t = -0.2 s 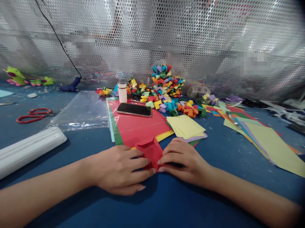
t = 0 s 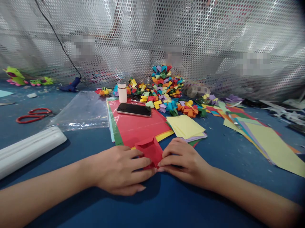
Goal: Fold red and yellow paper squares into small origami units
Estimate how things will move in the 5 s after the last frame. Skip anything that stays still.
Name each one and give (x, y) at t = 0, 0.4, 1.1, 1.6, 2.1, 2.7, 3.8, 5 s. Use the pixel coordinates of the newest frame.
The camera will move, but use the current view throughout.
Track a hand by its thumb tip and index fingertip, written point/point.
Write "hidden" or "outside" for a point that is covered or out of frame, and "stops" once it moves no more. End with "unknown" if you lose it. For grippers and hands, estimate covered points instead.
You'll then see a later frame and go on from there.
left hand: (143, 187)/(154, 172) (143, 189)/(154, 170) (143, 191)/(153, 174) (137, 178)/(145, 173) (136, 181)/(149, 171) (140, 188)/(149, 176) (136, 160)/(147, 158) (138, 184)/(148, 178)
right hand: (161, 167)/(160, 167) (160, 167)/(157, 168) (167, 170)/(170, 175) (159, 169)/(158, 167) (155, 160)/(155, 158) (169, 163)/(158, 159) (165, 166)/(158, 166) (156, 164)/(161, 164)

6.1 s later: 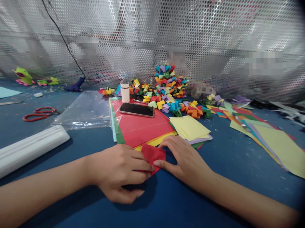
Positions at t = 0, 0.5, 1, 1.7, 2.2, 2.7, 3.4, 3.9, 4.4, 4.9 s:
folded red paper square: (152, 158) (152, 157) (155, 156) (154, 146) (154, 149) (164, 135) (153, 141) (168, 142) (156, 146) (156, 151)
right hand: (155, 161)/(160, 151) (159, 159)/(158, 150) (169, 157)/(161, 154) (170, 160)/(161, 154) (172, 151)/(162, 155) (180, 140)/(170, 133) (172, 154)/(159, 154) (173, 162)/(172, 173) (168, 162)/(160, 161) (167, 163)/(160, 163)

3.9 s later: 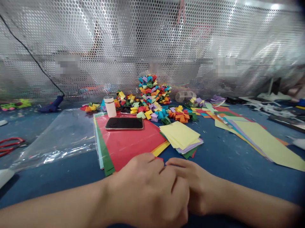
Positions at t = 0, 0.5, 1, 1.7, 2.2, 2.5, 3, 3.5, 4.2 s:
folded red paper square: (160, 161) (148, 168) (149, 172) (150, 169) (149, 171) (148, 172) (149, 171) (146, 173) (146, 171)
left hand: (186, 191)/(172, 194) (139, 191)/(147, 188) (143, 195)/(149, 183) (143, 197)/(153, 188) (140, 206)/(150, 190) (136, 193)/(151, 189) (140, 199)/(150, 189) (140, 183)/(143, 185) (140, 183)/(140, 185)
right hand: (169, 186)/(171, 198) (164, 187)/(155, 185) (163, 187)/(155, 188) (164, 192)/(153, 192) (163, 188)/(156, 189) (157, 181)/(157, 182) (161, 186)/(153, 184) (166, 186)/(151, 185) (164, 204)/(152, 192)

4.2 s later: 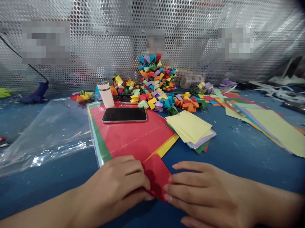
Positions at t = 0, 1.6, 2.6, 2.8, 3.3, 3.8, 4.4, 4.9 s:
folded red paper square: (157, 176) (154, 177) (152, 178) (154, 170) (155, 171) (157, 174) (155, 173) (153, 171)
right hand: (185, 222)/(167, 203) (190, 225)/(166, 209) (189, 203)/(168, 194) (191, 198)/(170, 190) (182, 193)/(170, 189) (186, 198)/(168, 195) (172, 192)/(165, 186) (164, 184)/(164, 183)

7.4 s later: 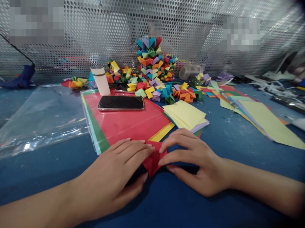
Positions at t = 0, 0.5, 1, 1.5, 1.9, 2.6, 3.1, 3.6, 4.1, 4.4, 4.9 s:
folded red paper square: (154, 157) (156, 159) (156, 158) (153, 162) (153, 161) (152, 161) (149, 156) (146, 159) (146, 159) (146, 162) (152, 164)
left hand: (144, 173)/(156, 154) (144, 174)/(156, 158) (145, 172)/(156, 159) (147, 174)/(146, 177) (147, 177)/(148, 176) (148, 170)/(148, 175) (146, 182)/(152, 178) (136, 196)/(151, 182) (137, 196)/(149, 179) (138, 205)/(151, 183) (147, 211)/(159, 187)

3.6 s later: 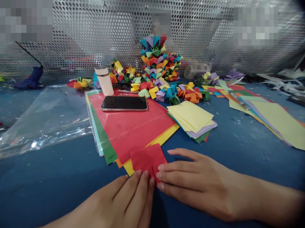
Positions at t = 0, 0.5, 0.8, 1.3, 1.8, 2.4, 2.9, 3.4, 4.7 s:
folded red paper square: (149, 163) (149, 163) (148, 165) (156, 168) (157, 167) (158, 165) stops
left hand: (137, 203)/(154, 188) (139, 202)/(152, 184) (139, 212)/(154, 188) (149, 219)/(163, 193) (154, 213)/(167, 194) (162, 219)/(164, 190) (151, 203)/(165, 188) (155, 205)/(165, 188) (147, 204)/(160, 187)
right hand: (180, 192)/(159, 190) (182, 191)/(158, 189) (181, 193)/(162, 192) (170, 183)/(163, 180) (168, 180)/(161, 174) (166, 174)/(165, 164) (169, 167)/(167, 164) (167, 165)/(166, 160) (184, 203)/(164, 190)

